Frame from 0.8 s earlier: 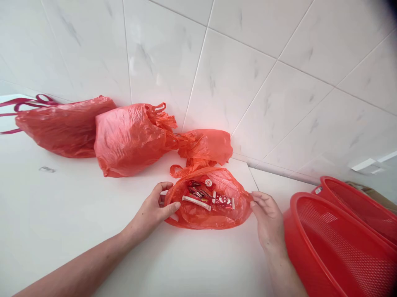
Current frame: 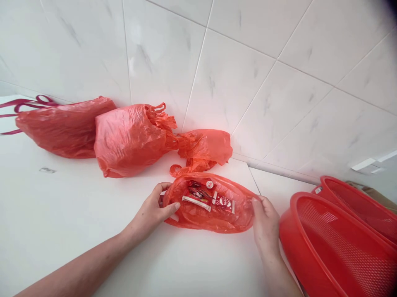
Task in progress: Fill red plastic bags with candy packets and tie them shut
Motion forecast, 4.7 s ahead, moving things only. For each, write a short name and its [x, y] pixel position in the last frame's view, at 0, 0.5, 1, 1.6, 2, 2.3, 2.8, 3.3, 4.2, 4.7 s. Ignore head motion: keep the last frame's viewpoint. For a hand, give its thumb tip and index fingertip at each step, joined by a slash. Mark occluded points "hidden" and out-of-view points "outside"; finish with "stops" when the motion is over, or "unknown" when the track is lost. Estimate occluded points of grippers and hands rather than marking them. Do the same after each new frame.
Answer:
red plastic bag with candy: [210, 204] [210, 203] [211, 201] [209, 201] [218, 183] [218, 177] [220, 179] [219, 186] [216, 201] [216, 198]
left hand: [180, 201]/[176, 189] [180, 202]/[175, 188] [180, 202]/[176, 189] [179, 206]/[176, 189] [175, 149]/[169, 140] [180, 133]/[174, 126] [182, 133]/[177, 127] [205, 156]/[205, 157] [211, 173]/[218, 160] [206, 167]/[209, 173]
right hand: [252, 198]/[247, 199] [263, 195]/[253, 191] [246, 198]/[248, 190] [260, 196]/[253, 191] [271, 168]/[272, 171] [269, 163]/[268, 167] [269, 160]/[265, 165] [266, 159]/[257, 163] [222, 158]/[223, 170] [231, 163]/[214, 164]

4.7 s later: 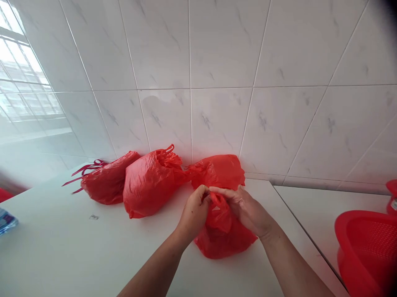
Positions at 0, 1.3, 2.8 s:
left hand: [210, 197]/[214, 203] [189, 226]/[189, 233] [210, 214]/[217, 212]
right hand: [229, 190]/[215, 194] [238, 195]/[234, 193] [219, 205]/[218, 205]

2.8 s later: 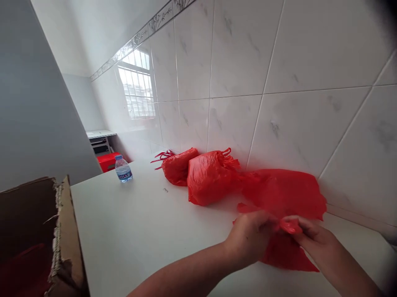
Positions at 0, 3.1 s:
red plastic bag with candy: [284, 246] [162, 203]
left hand: [272, 229]/[281, 230] [231, 200]/[229, 201]
right hand: [286, 225]/[282, 224] [330, 228]/[338, 240]

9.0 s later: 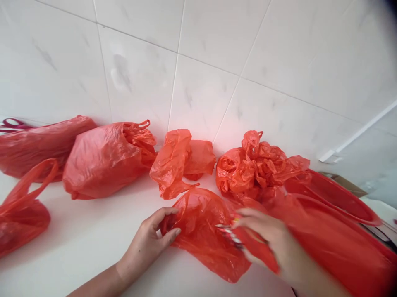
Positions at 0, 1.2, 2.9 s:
red plastic bag with candy: [208, 231] [249, 225] [249, 225]
large crumpled bundle of red plastic bags: [256, 169] [270, 178] [247, 167]
handful of red candy packets: [231, 234] [219, 211] [219, 211]
left hand: [176, 226]/[178, 215] [224, 177]/[230, 174] [231, 179]/[233, 179]
right hand: [244, 249]/[236, 231] [301, 174]/[291, 155] [242, 181]/[234, 170]

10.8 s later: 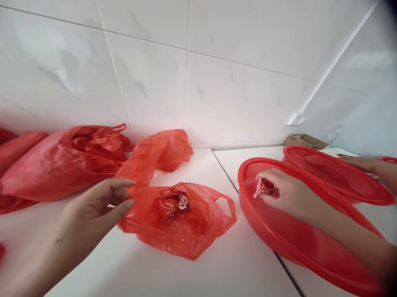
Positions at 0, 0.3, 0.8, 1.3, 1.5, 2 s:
red plastic bag with candy: hidden [168, 223] [160, 222] [134, 188] [128, 192] [128, 212]
small red and white candy packet: [264, 187] [185, 185] hidden hidden hidden hidden
right hand: [266, 195]/[260, 194] [199, 203]/[186, 185] [204, 203]/[224, 178] [206, 161]/[209, 156] [206, 146]/[204, 144] [121, 186]/[122, 161]

